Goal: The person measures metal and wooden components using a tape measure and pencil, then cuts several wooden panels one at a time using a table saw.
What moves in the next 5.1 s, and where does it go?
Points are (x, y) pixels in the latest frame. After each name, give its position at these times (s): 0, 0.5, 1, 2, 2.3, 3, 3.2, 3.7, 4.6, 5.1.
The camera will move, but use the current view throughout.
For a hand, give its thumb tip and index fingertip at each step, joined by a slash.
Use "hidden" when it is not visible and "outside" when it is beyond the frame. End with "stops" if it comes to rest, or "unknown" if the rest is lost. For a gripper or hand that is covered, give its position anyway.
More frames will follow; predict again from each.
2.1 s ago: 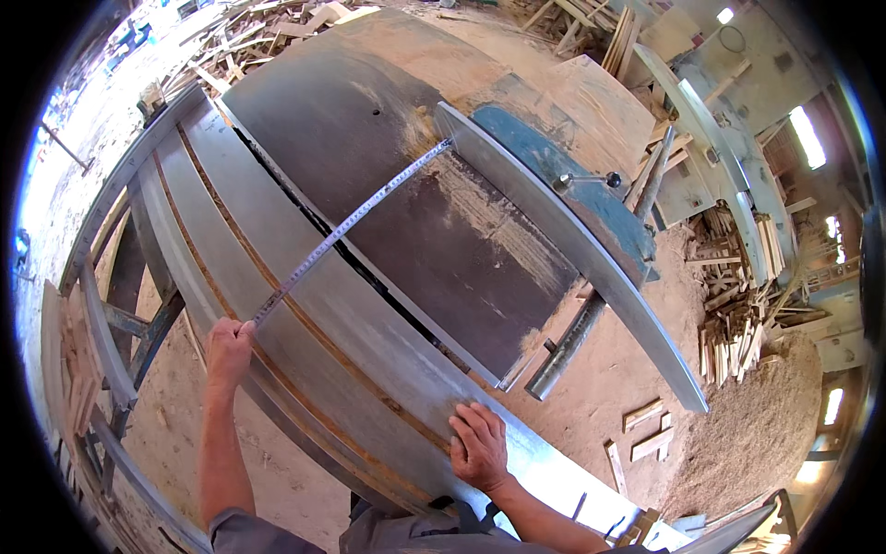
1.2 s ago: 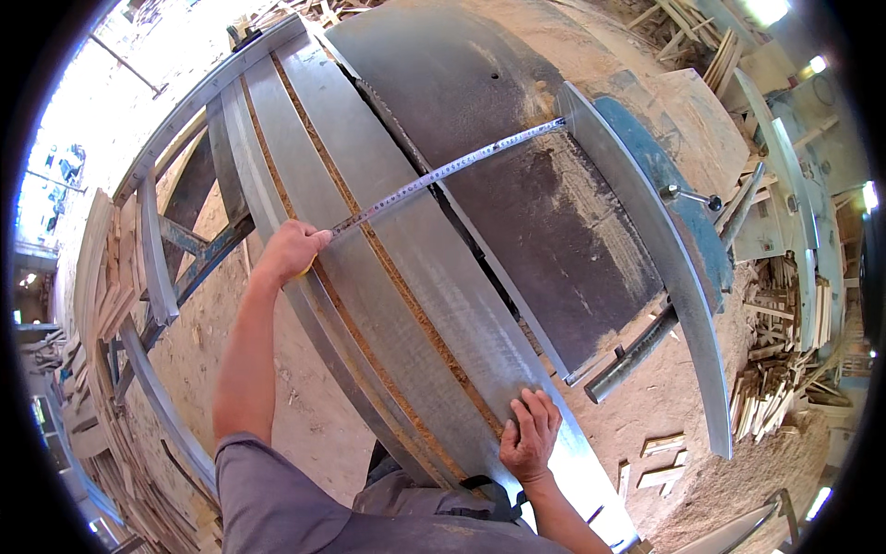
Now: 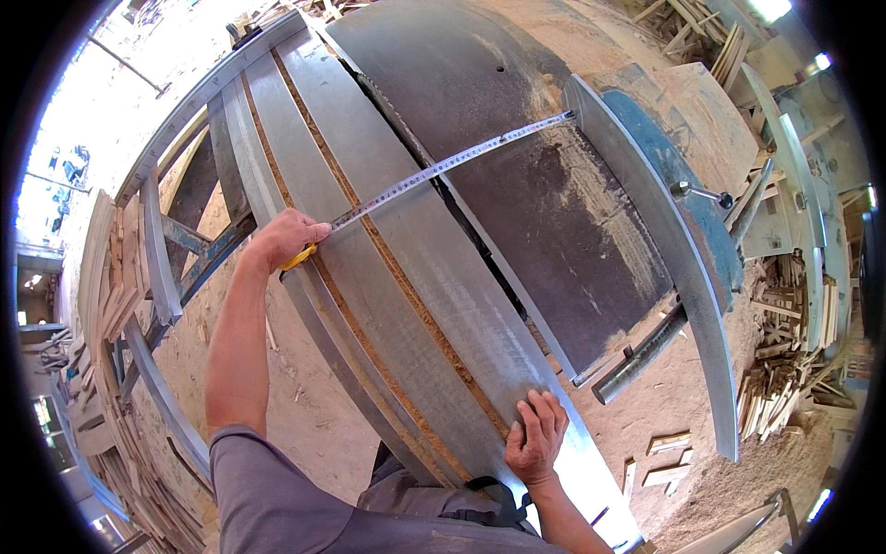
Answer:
yellow tape measure: (299, 255) (298, 257) (349, 313) (496, 507) (498, 506) (523, 532) (529, 538) (532, 531) hidden hidden
left hand: (329, 230)/(315, 250) (326, 231)/(310, 249) (363, 282)/(346, 299) (491, 482)/(476, 480) (495, 481)/(484, 479) (526, 510)/(534, 502) (518, 518)/(530, 505) (610, 383)/(627, 359) (680, 245)/(663, 232) (743, 263)/(731, 253)
right hand: (520, 428)/(522, 405) (520, 429)/(521, 407) (511, 419)/(516, 399) outside outside outside outside (704, 433)/(712, 419) (707, 284)/(702, 274) (736, 287)/(722, 277)

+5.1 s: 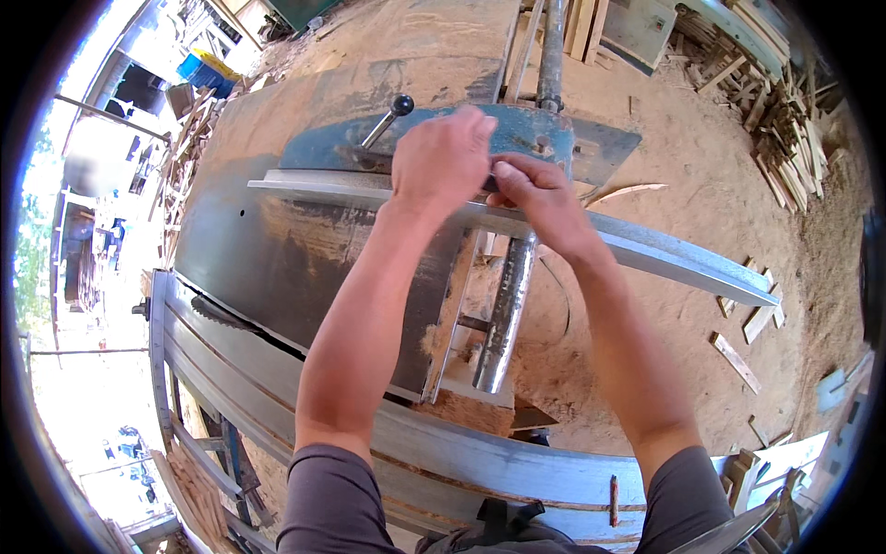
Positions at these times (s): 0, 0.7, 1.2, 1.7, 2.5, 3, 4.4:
long metal wrench with black grip: (491, 183) (584, 328) (572, 195) (570, 180) (581, 317) (525, 351) (591, 172)
left hand: (490, 126)/(476, 133) (421, 146)/(413, 116) (421, 158)/(417, 126) (418, 162)/(414, 139) (432, 161)/(425, 139) (438, 155)/(429, 134) (405, 164)/(403, 148)
right hand: (497, 165)/(481, 173) (603, 365)/(597, 362) (589, 220)/(585, 221) (594, 196)/(590, 191) (589, 302)/(586, 301) (521, 344)/(529, 345) (595, 177)/(593, 172)

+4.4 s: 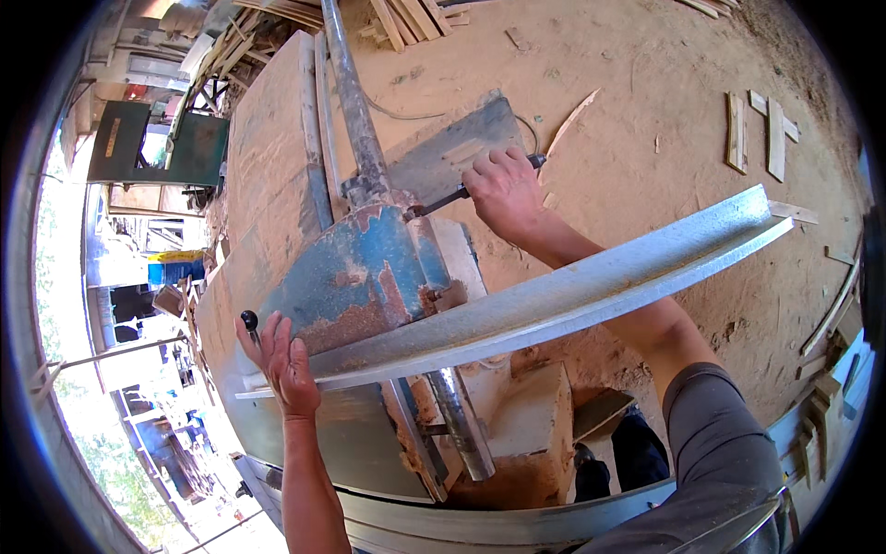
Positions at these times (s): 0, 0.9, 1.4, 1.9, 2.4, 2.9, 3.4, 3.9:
metal rip fence with blue base: (395, 319) (395, 319) (369, 277) (372, 216) stops
long metal wrench with black grip: (473, 188) (573, 277) hidden hidden hidden hidden hidden hidden
left hand: (294, 342)/(288, 324) (306, 322)/(294, 303) (566, 548)/(559, 538) (573, 553)/(575, 545) outside/(507, 552) outside outside/(394, 549) (367, 553)/(363, 537)
right hand: (482, 189)/(476, 186) (586, 279)/(581, 276) (475, 355)/(444, 345) (409, 420)/(388, 404) (609, 547)/(614, 527) outside/(512, 538) (401, 551)/(405, 547) (369, 551)/(371, 544)

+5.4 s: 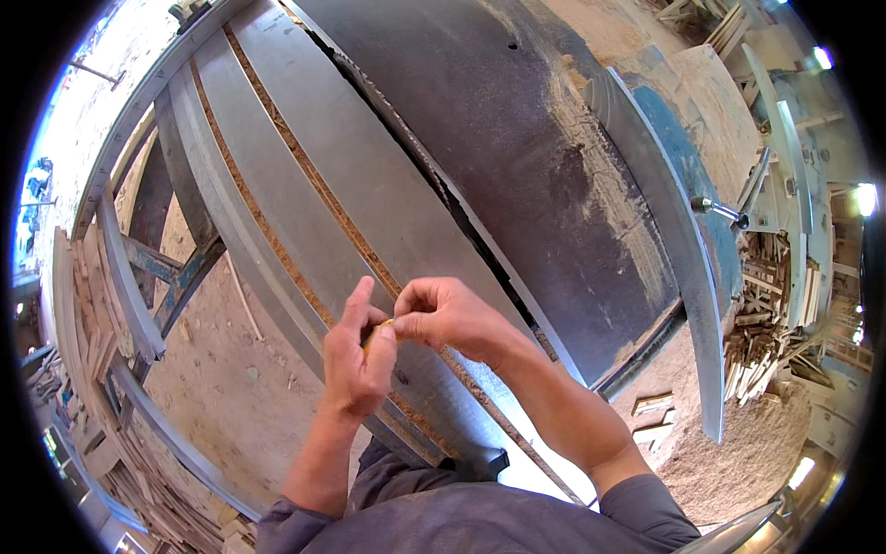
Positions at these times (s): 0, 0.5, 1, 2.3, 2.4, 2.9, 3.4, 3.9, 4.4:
yellow tape measure: (377, 332) (352, 338) (352, 343) (367, 255) stops
left hand: (384, 329)/(372, 282) (349, 330)/(340, 294) (358, 331)/(356, 303) (373, 245)/(369, 245) stops
right hand: (392, 323)/(405, 321) (440, 283)/(443, 283) (461, 288)/(459, 289) (560, 120)/(559, 131) stops

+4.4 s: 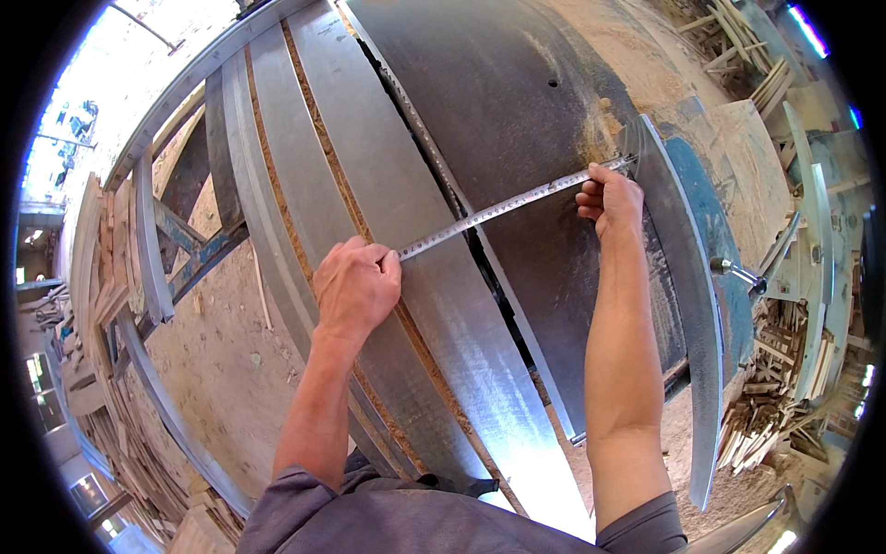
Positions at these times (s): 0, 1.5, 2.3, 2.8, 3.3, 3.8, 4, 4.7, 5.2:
yellow tape measure: (378, 265) (494, 525) outside outside hidden hidden hidden hidden hidden
left hand: (388, 254)/(385, 257) (295, 499)/(278, 489) (276, 447)/(252, 430) (263, 466)/(247, 451) outside/(346, 549) outside outside outside outside
right hand: (592, 165)/(589, 174) (498, 496)/(499, 496) outside outside (588, 532)/(595, 524) outside outside (331, 541)/(333, 537) outside

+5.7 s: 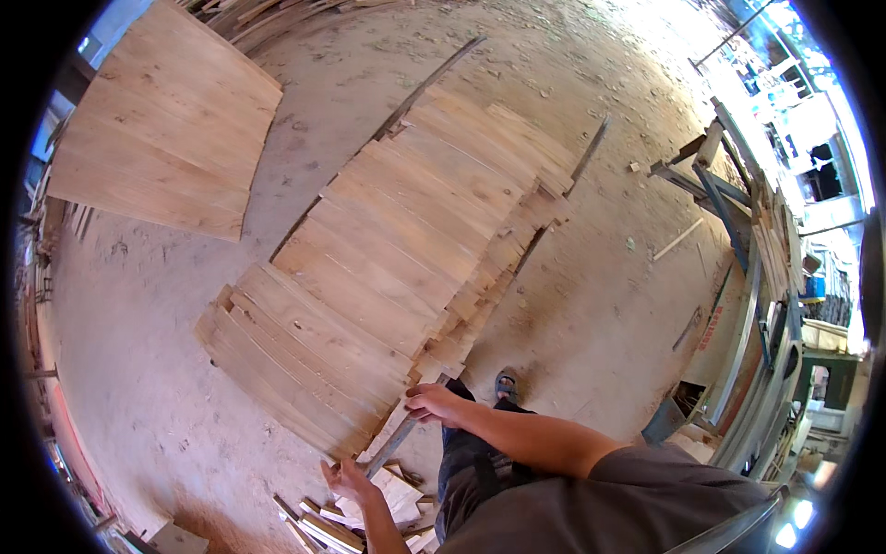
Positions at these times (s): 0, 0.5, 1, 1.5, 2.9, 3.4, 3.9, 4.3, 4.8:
glued wooden panel with uneven edges: (388, 263) (378, 279) (377, 300) (369, 300) (482, 270) (514, 293) (576, 278) (595, 304) (632, 308)
left hand: (344, 459)/(323, 459) (377, 471)/(355, 462) (409, 461)/(383, 455) (388, 451)/(376, 447) (399, 342)/(379, 313) (462, 355)/(451, 323) (540, 293)/(529, 285) (526, 196)/(520, 193) (642, 186)/(622, 164)
right hand: (406, 403)/(405, 400) (406, 405)/(411, 401) (433, 396)/(435, 395) (442, 379)/(442, 379) (532, 434)/(525, 426) (563, 414)/(555, 408) (627, 416)/(618, 400) (681, 411)/(666, 400) (726, 426)/(720, 413)

